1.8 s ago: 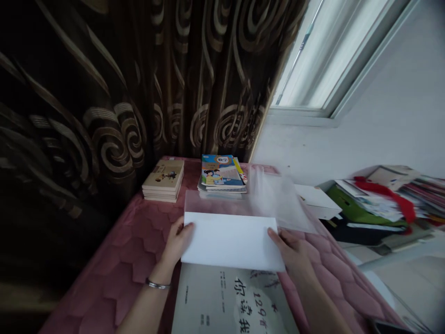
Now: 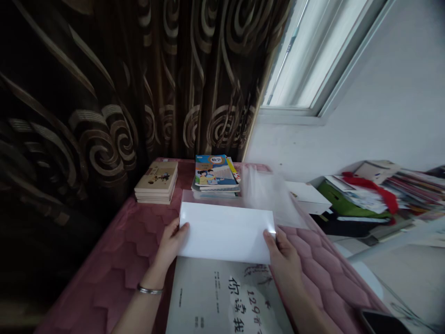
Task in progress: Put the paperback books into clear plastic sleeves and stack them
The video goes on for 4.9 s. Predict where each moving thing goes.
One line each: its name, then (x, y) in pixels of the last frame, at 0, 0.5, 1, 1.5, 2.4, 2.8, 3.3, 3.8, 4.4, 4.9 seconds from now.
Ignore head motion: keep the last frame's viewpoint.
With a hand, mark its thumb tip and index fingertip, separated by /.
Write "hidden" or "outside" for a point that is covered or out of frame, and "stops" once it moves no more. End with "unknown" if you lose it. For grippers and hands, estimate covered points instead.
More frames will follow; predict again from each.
clear plastic book sleeve: (227, 201) (227, 208) (227, 212) (228, 215) (225, 223) (226, 224) (223, 227) (217, 229) stops
left hand: (191, 224)/(191, 221) (192, 224)/(192, 222) (192, 224)/(191, 227) (194, 228)/(191, 230) (193, 232)/(192, 229) (192, 230)/(191, 229) (190, 222)/(189, 223) (193, 231)/(182, 216) (189, 234)/(201, 223) (205, 241)/(207, 227)
right hand: (264, 232)/(260, 232) (263, 232)/(261, 232) (263, 232)/(260, 234) (264, 235)/(260, 232) (262, 235)/(258, 237) (262, 235)/(258, 234) (259, 233)/(257, 237) (250, 226)/(250, 230) (248, 227)/(244, 223) (250, 228)/(245, 222)

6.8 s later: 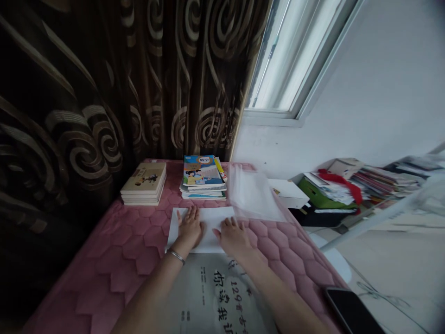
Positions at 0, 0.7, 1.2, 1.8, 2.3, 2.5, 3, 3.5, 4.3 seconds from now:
left hand: (200, 221)/(199, 208) (201, 221)/(199, 208) (180, 221)/(174, 207) (188, 240)/(183, 229) (187, 241)/(183, 230) (188, 241)/(183, 229) (188, 241)/(183, 230) (186, 240)/(183, 229) (235, 238)/(229, 224)
right hand: (213, 229)/(218, 221) (214, 217)/(222, 207) (217, 217)/(226, 208) (217, 219)/(225, 209) (172, 221)/(183, 213) (171, 212)/(183, 210) (172, 213)/(182, 211) (208, 230)/(206, 227) (235, 226)/(232, 228)

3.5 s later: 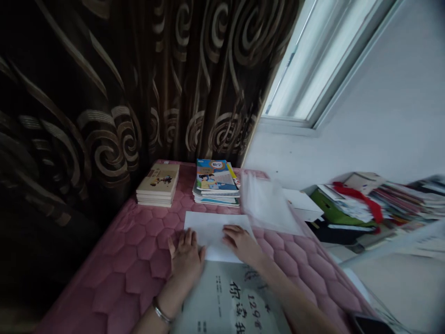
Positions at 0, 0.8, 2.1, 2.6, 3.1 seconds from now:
left hand: (201, 245)/(197, 233) (252, 247)/(244, 232) stops
right hand: (223, 236)/(220, 233) (251, 235)/(247, 236) (254, 218)/(250, 216) (248, 214)/(244, 213) unknown

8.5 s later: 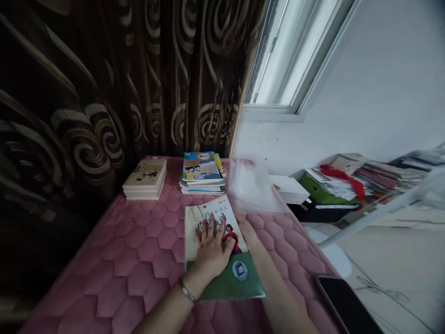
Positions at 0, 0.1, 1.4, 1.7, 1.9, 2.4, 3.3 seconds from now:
left hand: (231, 238)/(223, 219) (232, 240)/(224, 220) (212, 220)/(205, 207) (189, 220)/(185, 206) (203, 246)/(210, 230) (192, 277)/(196, 251) (181, 233)/(180, 224)
right hand: (229, 210)/(217, 212) (229, 209)/(218, 214) (232, 221)/(229, 214) (232, 221)/(228, 214) (232, 222)/(228, 213) (233, 223)/(227, 214) (230, 224)/(228, 217)

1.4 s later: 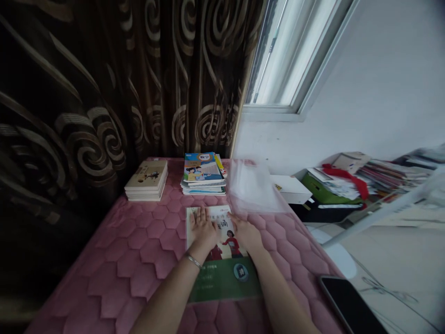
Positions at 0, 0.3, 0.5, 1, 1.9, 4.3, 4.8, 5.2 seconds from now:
green and cream paperback book: (218, 249) (217, 249) (217, 249) (216, 248) (211, 246) (212, 246) (217, 231) (206, 225)
clear plastic book sleeve: (218, 249) (217, 249) (217, 249) (216, 247) (211, 247) (212, 246) (219, 232) (207, 225)
left hand: (214, 221)/(207, 208) (191, 221)/(187, 208) (205, 247)/(212, 231) (194, 278)/(198, 252) (183, 234)/(182, 225) (192, 244)/(195, 227) (191, 223)/(196, 220) (171, 197)/(192, 208)

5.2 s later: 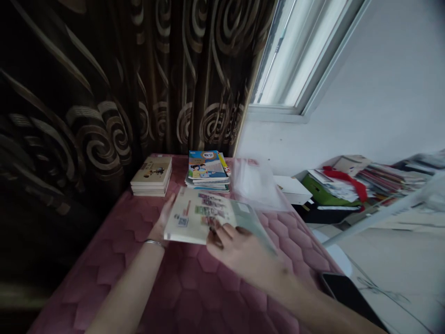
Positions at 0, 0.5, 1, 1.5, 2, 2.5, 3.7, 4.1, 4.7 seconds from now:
green and cream paperback book: (214, 220) (211, 243) (213, 246) stops
clear plastic book sleeve: (214, 220) (211, 243) (213, 244) (206, 235) (204, 192) (205, 203) (208, 202) stops
left hand: (178, 192)/(198, 203) (184, 217)/(180, 211) (191, 227)/(204, 224) (186, 219)/(189, 220) (178, 215)/(173, 205) (179, 216)/(178, 211) (180, 215)/(180, 211) (179, 215)/(180, 210) (185, 223)/(181, 228)
right hand: (220, 243)/(209, 239) (213, 278)/(207, 271) (219, 289)/(210, 269) (223, 251)/(219, 256) (220, 167)/(217, 169) (229, 212)/(224, 211) (211, 287)/(196, 251) (212, 268)/(208, 271) (215, 239)/(218, 249)

